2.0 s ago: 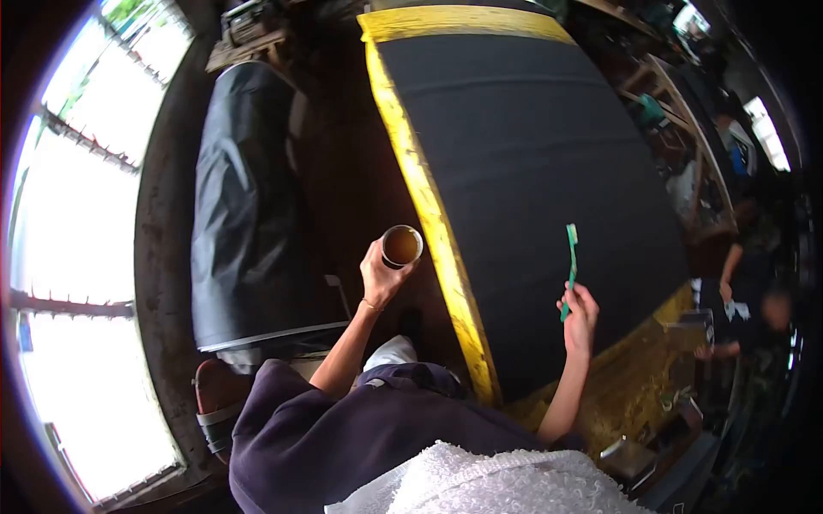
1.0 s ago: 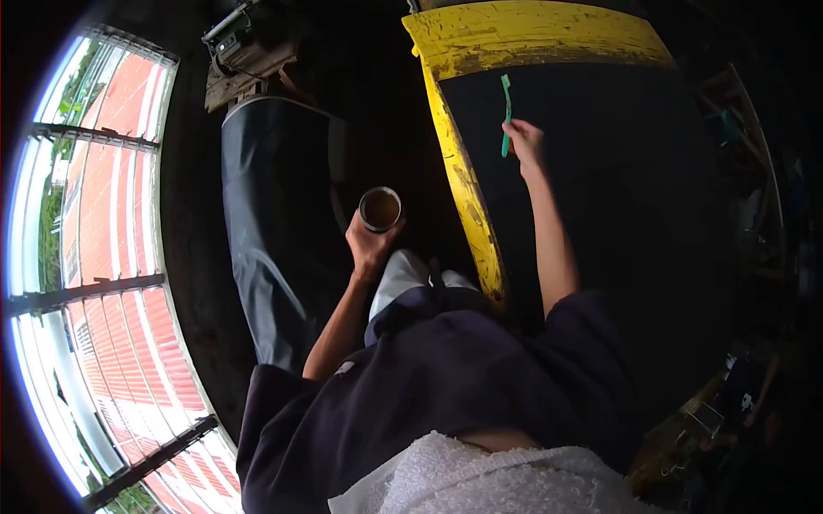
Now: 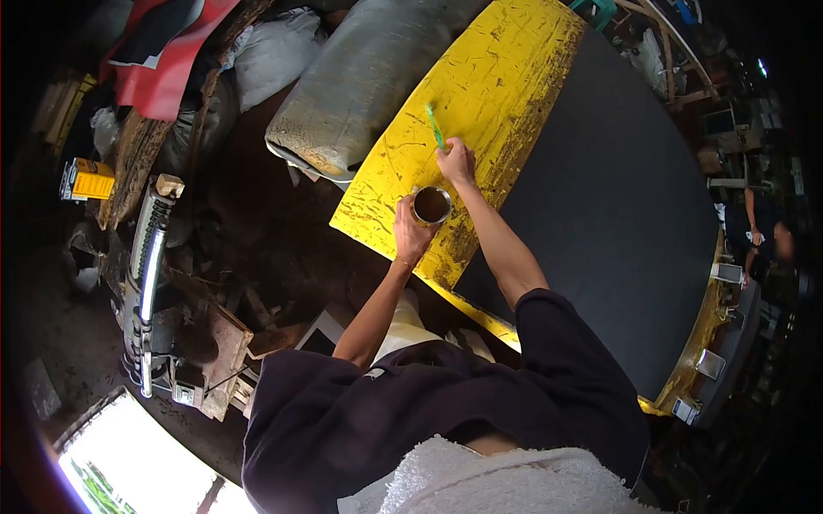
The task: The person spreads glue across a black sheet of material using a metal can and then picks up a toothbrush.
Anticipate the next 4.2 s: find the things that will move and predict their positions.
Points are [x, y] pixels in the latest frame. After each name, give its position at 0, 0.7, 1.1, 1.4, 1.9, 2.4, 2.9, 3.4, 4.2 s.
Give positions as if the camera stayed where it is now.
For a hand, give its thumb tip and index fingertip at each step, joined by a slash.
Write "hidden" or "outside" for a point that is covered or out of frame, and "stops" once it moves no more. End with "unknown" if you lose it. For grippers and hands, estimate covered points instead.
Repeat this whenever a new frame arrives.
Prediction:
small metal glue can: [431, 206] [433, 205] [433, 205] [433, 205] [433, 205] [433, 205] [433, 205] [433, 205] [512, 218]
left hand: [444, 220]/[415, 193] [362, 269]/[360, 265] unknown
right hand: [436, 151]/[446, 143] [458, 141]/[463, 134] unknown

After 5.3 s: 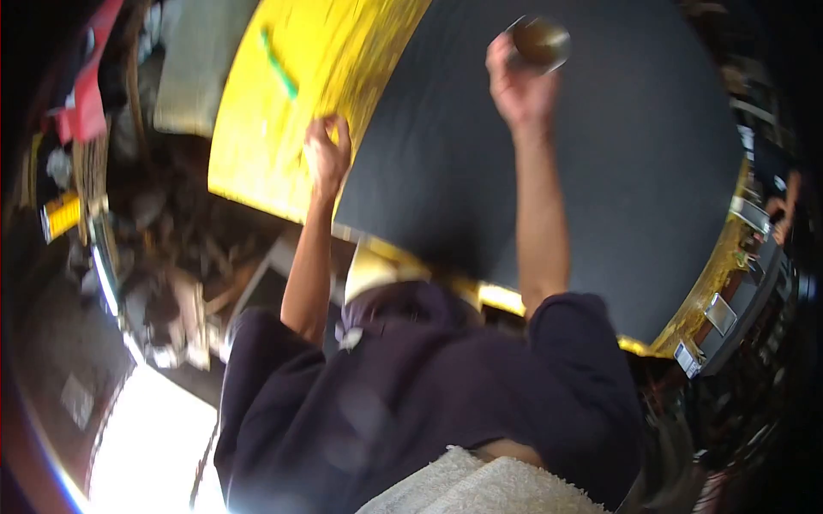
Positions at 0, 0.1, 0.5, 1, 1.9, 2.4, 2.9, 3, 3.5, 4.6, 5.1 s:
small metal glue can: [536, 44] [531, 88] [539, 184] [553, 245] [573, 283] [568, 288] [585, 290] [564, 289] [514, 261] [513, 93] [542, 23]
left hand: [343, 118]/[336, 120] [318, 169]/[313, 176] [374, 232]/[374, 219] [420, 239]/[421, 208] [530, 319]/[555, 303] [514, 328]/[534, 324] [505, 275]/[510, 246] [445, 242]/[443, 207] [422, 220]/[401, 182] [377, 12]/outside unknown
right hand: [548, 44]/[523, 29] [538, 76]/[519, 61] [538, 164]/[529, 153] [555, 218]/[535, 203] [570, 252]/[559, 238] [566, 255]/[550, 239] [581, 256]/[555, 241] [569, 256]/[536, 243] [524, 223]/[490, 218] [516, 89]/[490, 79] [547, 32]/[523, 21]

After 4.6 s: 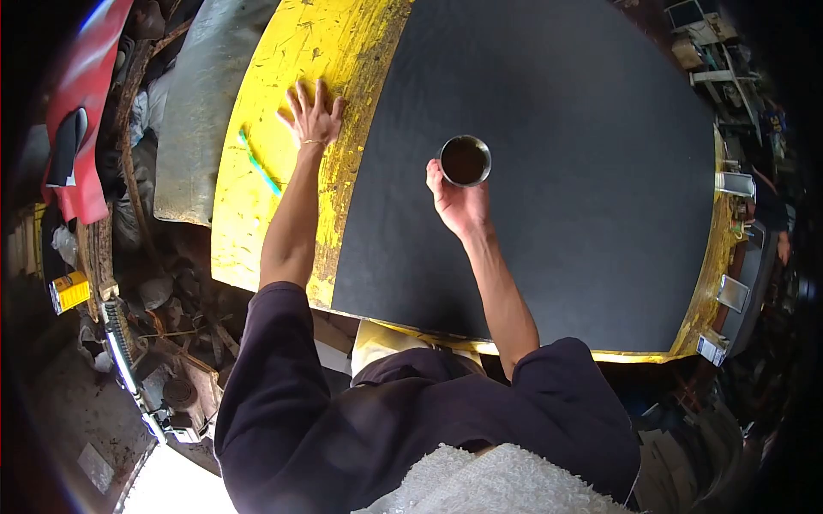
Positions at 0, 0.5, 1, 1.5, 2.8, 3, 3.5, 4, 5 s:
small metal glue can: [465, 162] [482, 89] [482, 48] [413, 55] [410, 80] [400, 108] [374, 197] [349, 293] [361, 226]
right hand: [473, 152]/[447, 149] [492, 86]/[468, 81] [506, 41]/[486, 42] [409, 63]/[419, 32] [408, 86]/[416, 53] [398, 117]/[404, 82] [376, 206]/[373, 176] [353, 301]/[344, 286] [364, 234]/[356, 214]

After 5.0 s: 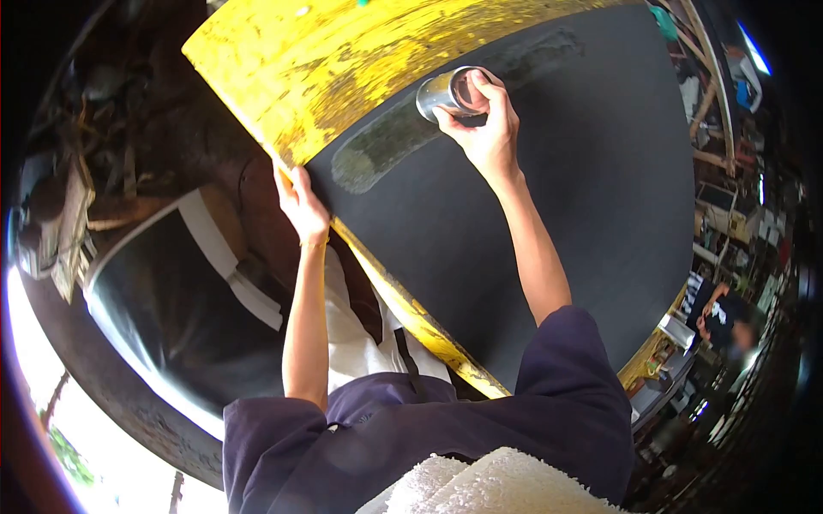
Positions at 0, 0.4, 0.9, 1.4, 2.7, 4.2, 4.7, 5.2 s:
small metal glue can: [451, 95] [528, 56] [578, 39] [600, 54] [425, 177] [547, 96] [604, 61] [633, 106]
left hand: [294, 166]/[286, 149] [292, 167]/[280, 150] [286, 172]/[277, 156] [285, 172]/[277, 156] [298, 163]/[285, 145] [275, 155]/[280, 153] stops
right hand: [437, 109]/[470, 76] [516, 63]/[549, 46] [572, 38]/[600, 30] [593, 51]/[620, 49] [410, 184]/[444, 160] [527, 101]/[564, 82] [594, 57]/[622, 56] [626, 99]/[649, 105]

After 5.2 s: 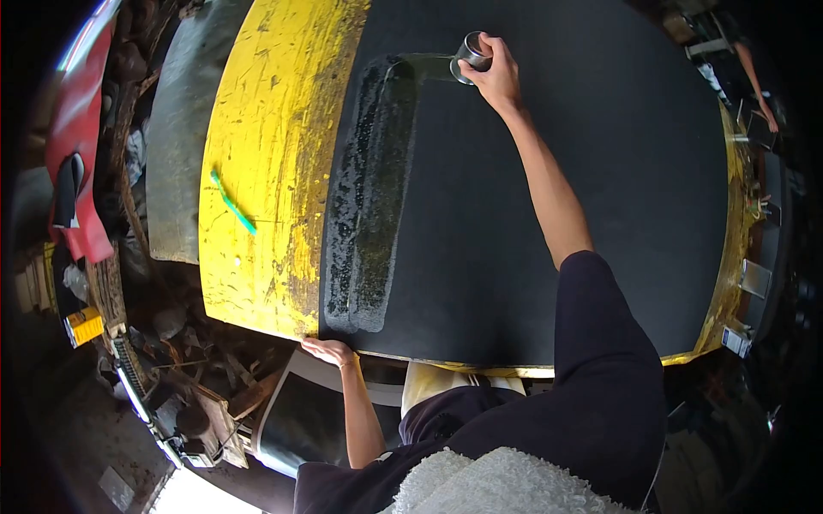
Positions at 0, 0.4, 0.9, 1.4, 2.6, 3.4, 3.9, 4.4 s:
small metal glue can: [471, 58] [564, 89] [649, 145] [688, 178] [728, 216] [732, 221] [730, 228] [728, 265]
left hand: [300, 340]/[303, 330] [299, 338]/[298, 329] [436, 332]/[419, 331] [660, 263]/[659, 245] [651, 252]/[653, 234] [696, 255]/[698, 244] unknown
right hand: [460, 61]/[480, 38] [556, 89]/[578, 74] [643, 142]/[661, 135] [685, 174]/[700, 170] [726, 213]/[736, 212] [731, 222]/[737, 214] [728, 227]/[735, 221] [724, 268]/[732, 260]

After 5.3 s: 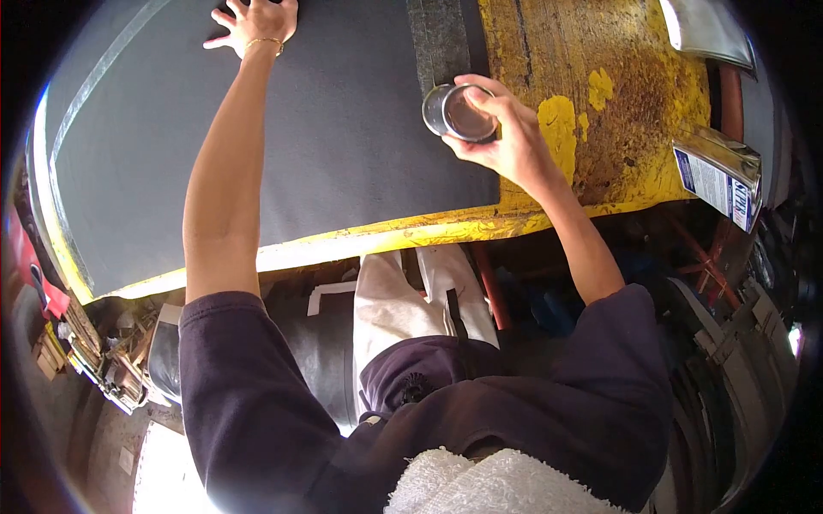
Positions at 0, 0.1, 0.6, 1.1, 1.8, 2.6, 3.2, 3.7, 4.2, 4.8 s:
small metal glue can: [459, 113] [463, 135] [466, 187] [456, 76] outside outside outside [395, 14] [418, 140] [428, 195]
left hand: outside outside outside outside outside outside outside outside outside [276, 43]/[245, 11]
right hand: [449, 138]/[466, 93] [453, 163]/[468, 119] [457, 217]/[471, 177] [442, 102]/[461, 52] outside unknown

